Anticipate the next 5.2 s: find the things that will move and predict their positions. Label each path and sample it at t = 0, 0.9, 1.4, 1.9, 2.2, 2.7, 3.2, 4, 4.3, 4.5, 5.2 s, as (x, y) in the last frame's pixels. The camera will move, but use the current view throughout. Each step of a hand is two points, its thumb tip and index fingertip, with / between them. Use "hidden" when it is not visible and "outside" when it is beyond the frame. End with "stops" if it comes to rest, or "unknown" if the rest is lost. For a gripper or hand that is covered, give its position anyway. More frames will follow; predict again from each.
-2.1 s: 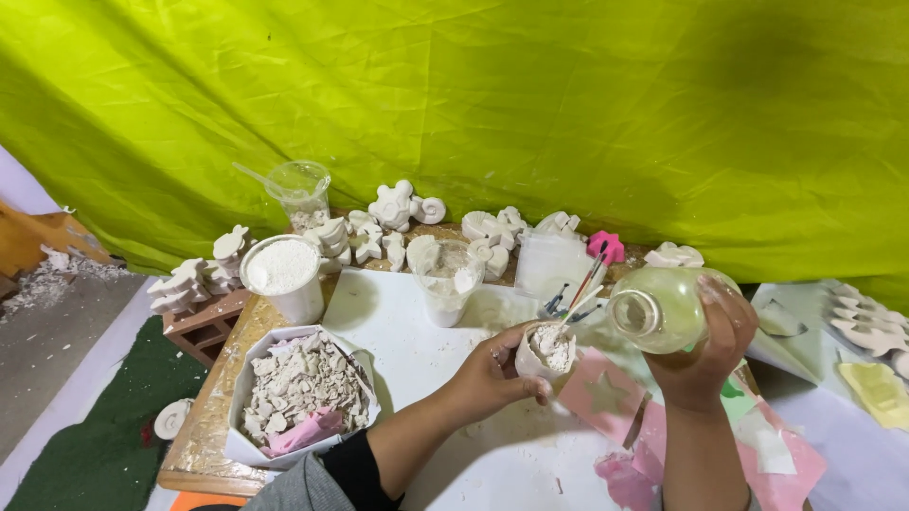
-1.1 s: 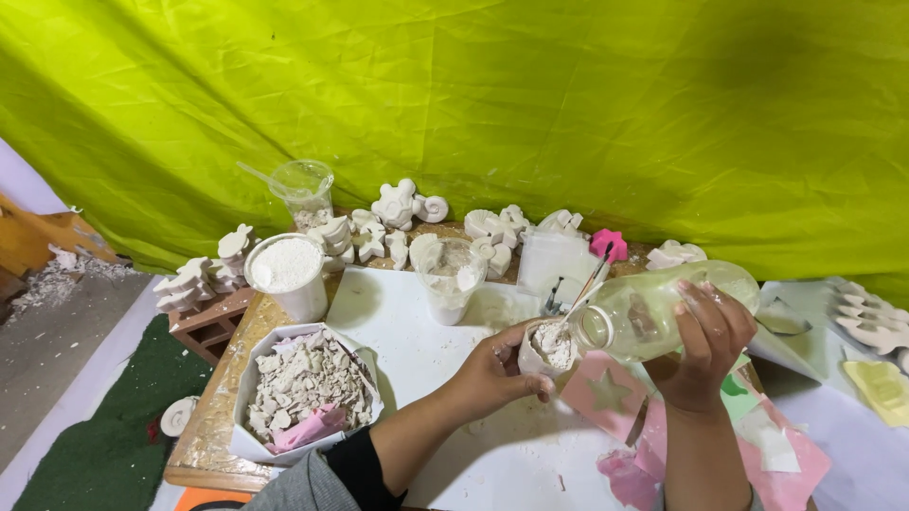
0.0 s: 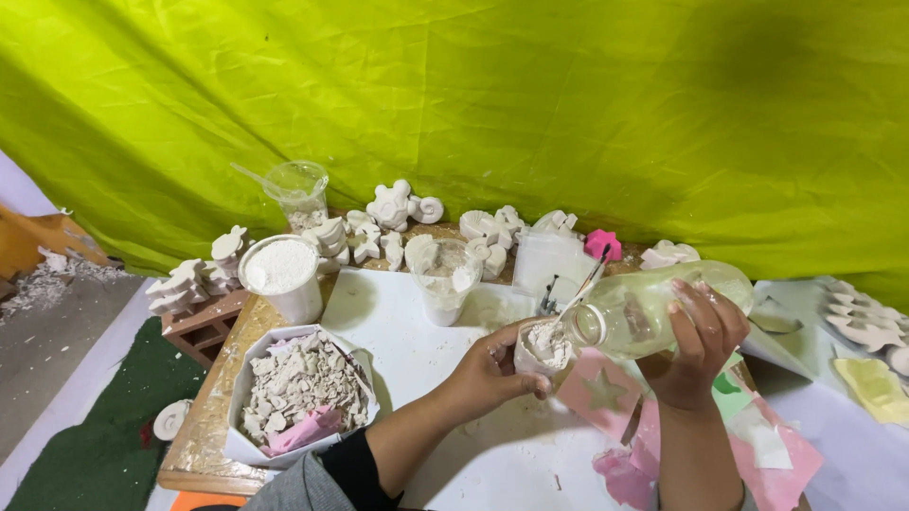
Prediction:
clear plastic water bottle: (658, 309) (653, 307) (657, 308) (649, 309) (691, 289) (661, 281) (661, 270) stops
small plastic cup of plaster mix: (545, 351) (541, 349) (541, 348) (542, 348) (522, 335) (526, 340) (530, 347) (537, 365) (529, 362) (534, 362) (527, 358)
small plaster-coated plastic spoon: (565, 314) (561, 309) (562, 308) (559, 313) (530, 303) (536, 310) (541, 317) (555, 337) (545, 358) (557, 352) (542, 355)
left hand: (548, 385)/(553, 323) (547, 381)/(552, 322) (547, 381)/(551, 323) (548, 383)/(552, 323) (541, 360)/(531, 314) (549, 372)/(540, 325) (552, 381)/(545, 339) (550, 398)/(554, 355) (553, 390)/(550, 353) (554, 392)/(552, 350) (548, 385)/(545, 343)
right hand: (643, 319)/(672, 315) (639, 317)/(664, 313) (640, 313)/(667, 313) (633, 298)/(675, 305) (644, 297)/(738, 286) (620, 296)/(702, 270) (619, 288)/(696, 267) (558, 347)/(570, 319) (547, 363)/(541, 353) (558, 355)/(553, 345) (548, 359)/(539, 351)

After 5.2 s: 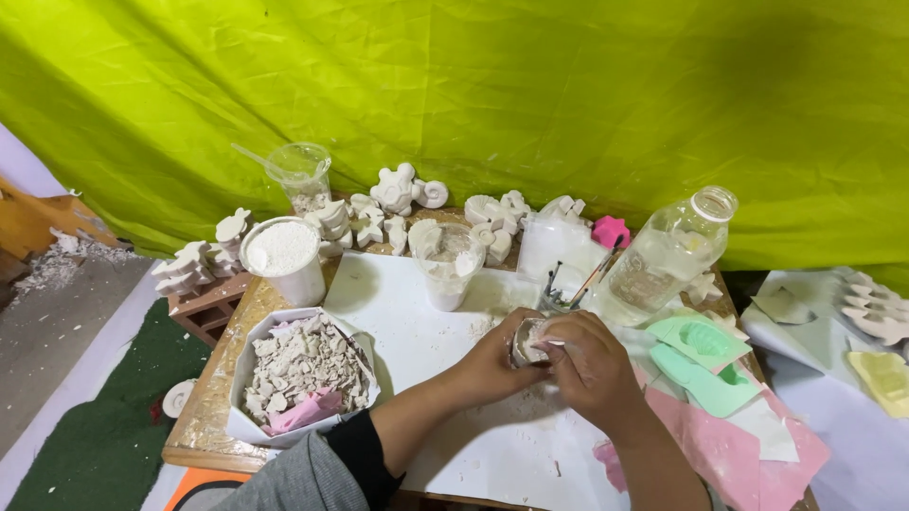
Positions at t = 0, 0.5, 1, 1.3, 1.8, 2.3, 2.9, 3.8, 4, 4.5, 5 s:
small plaster-coated plastic spoon: (544, 341) (557, 333) (548, 339) (539, 348) (558, 325) (539, 347) (564, 329) (561, 334) (557, 338) (557, 326) (553, 338)
left hand: (550, 372)/(548, 329) (554, 372)/(548, 336) (552, 384)/(557, 343) (555, 375)/(551, 347) (548, 367)/(541, 335) (557, 383)/(549, 348) (559, 374)/(551, 341) stops
right hand: (551, 345)/(541, 337) (560, 333)/(557, 327) (551, 338)/(541, 332) (538, 352)/(533, 349) (558, 322)/(559, 321) (532, 343)/(532, 352) (563, 325)/(562, 324) (578, 331)/(575, 324) (561, 340)/(557, 335) (563, 326)/(558, 321) (549, 339)/(545, 329)

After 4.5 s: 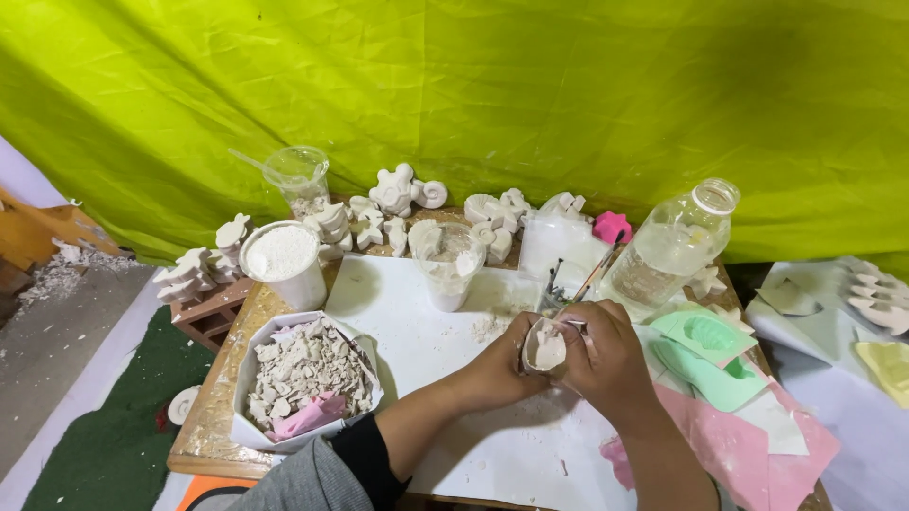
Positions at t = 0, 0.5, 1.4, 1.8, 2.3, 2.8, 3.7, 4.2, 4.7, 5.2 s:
small plaster-coated plastic spoon: (560, 325) (556, 337) (564, 325) (556, 344) (568, 327) (555, 344) (565, 327) (553, 343) (568, 331) (560, 341)
right hand: (566, 325)/(560, 320) (552, 339)/(547, 329) (566, 318)/(567, 322) (546, 339)/(549, 343) (571, 320)/(572, 322) (547, 336)/(548, 340) (569, 322)/(570, 322) (546, 338)/(546, 340) (568, 323)/(573, 321) (555, 339)/(558, 343)

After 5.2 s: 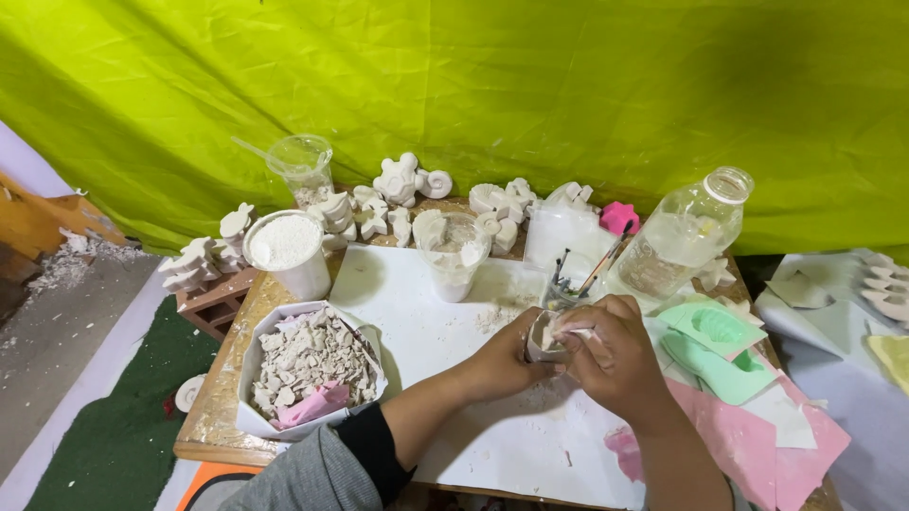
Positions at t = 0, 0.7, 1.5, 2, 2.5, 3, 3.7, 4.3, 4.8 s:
small plaster-coated plastic spoon: (567, 332) (560, 337) (566, 320) (565, 329) (573, 315) (559, 341) (572, 315) (561, 321) (560, 323)
left hand: (563, 370)/(566, 334) (563, 371)/(566, 340) (568, 372)/(567, 338) (566, 361)/(566, 324) (567, 365)/(561, 334) (570, 370)/(570, 339) (567, 364)/(560, 316) (564, 367)/(563, 329) (565, 366)/(567, 326)
right hand: (562, 329)/(565, 334) (550, 332)/(554, 335) (576, 310)/(573, 319) (567, 328)/(567, 333) (581, 310)/(584, 312) (560, 335)/(556, 341) (586, 314)/(584, 316) (568, 320)/(564, 316) (568, 322)/(567, 317)

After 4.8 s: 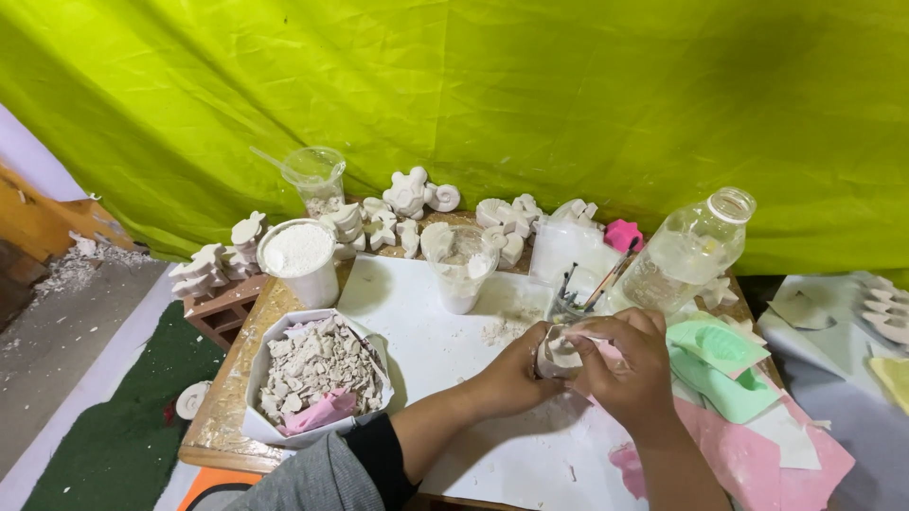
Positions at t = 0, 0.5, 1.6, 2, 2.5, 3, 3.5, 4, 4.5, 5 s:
small plaster-coated plastic spoon: (567, 338) (577, 339) (577, 336) (576, 340) (571, 342) (583, 340) (580, 340) (586, 341) (567, 347) (577, 345)
right hand: (574, 337)/(573, 332) (580, 338)/(583, 336) (592, 336)/(592, 333) (584, 340)/(575, 339) (568, 341)/(565, 336) (587, 335)/(588, 333) (585, 336)/(588, 337) (598, 332)/(596, 335) (569, 340)/(565, 348) (572, 336)/(572, 339)

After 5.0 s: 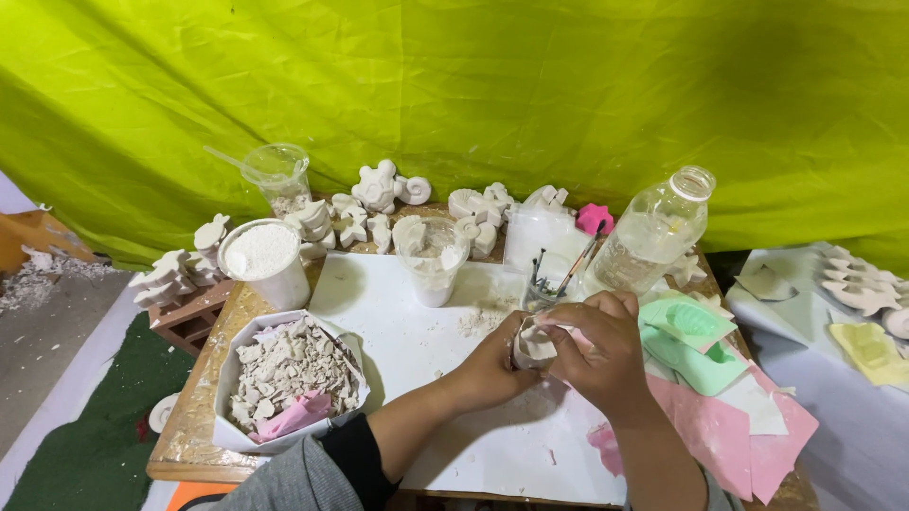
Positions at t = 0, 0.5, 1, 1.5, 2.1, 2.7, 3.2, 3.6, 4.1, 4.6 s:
small plaster-coated plastic spoon: (547, 329) (554, 321) (548, 327) (549, 328) (552, 318) (545, 320) (546, 320) (555, 323) (555, 320) (568, 344)
right hand: (542, 321)/(542, 323) (553, 317)/(555, 317) (551, 320)/(549, 324) (546, 322)/(542, 331) (563, 311)/(564, 318) (554, 314)/(557, 320) (549, 317)/(549, 324) (559, 319)/(559, 327) (578, 318)/(588, 294) (679, 336)/(691, 319)

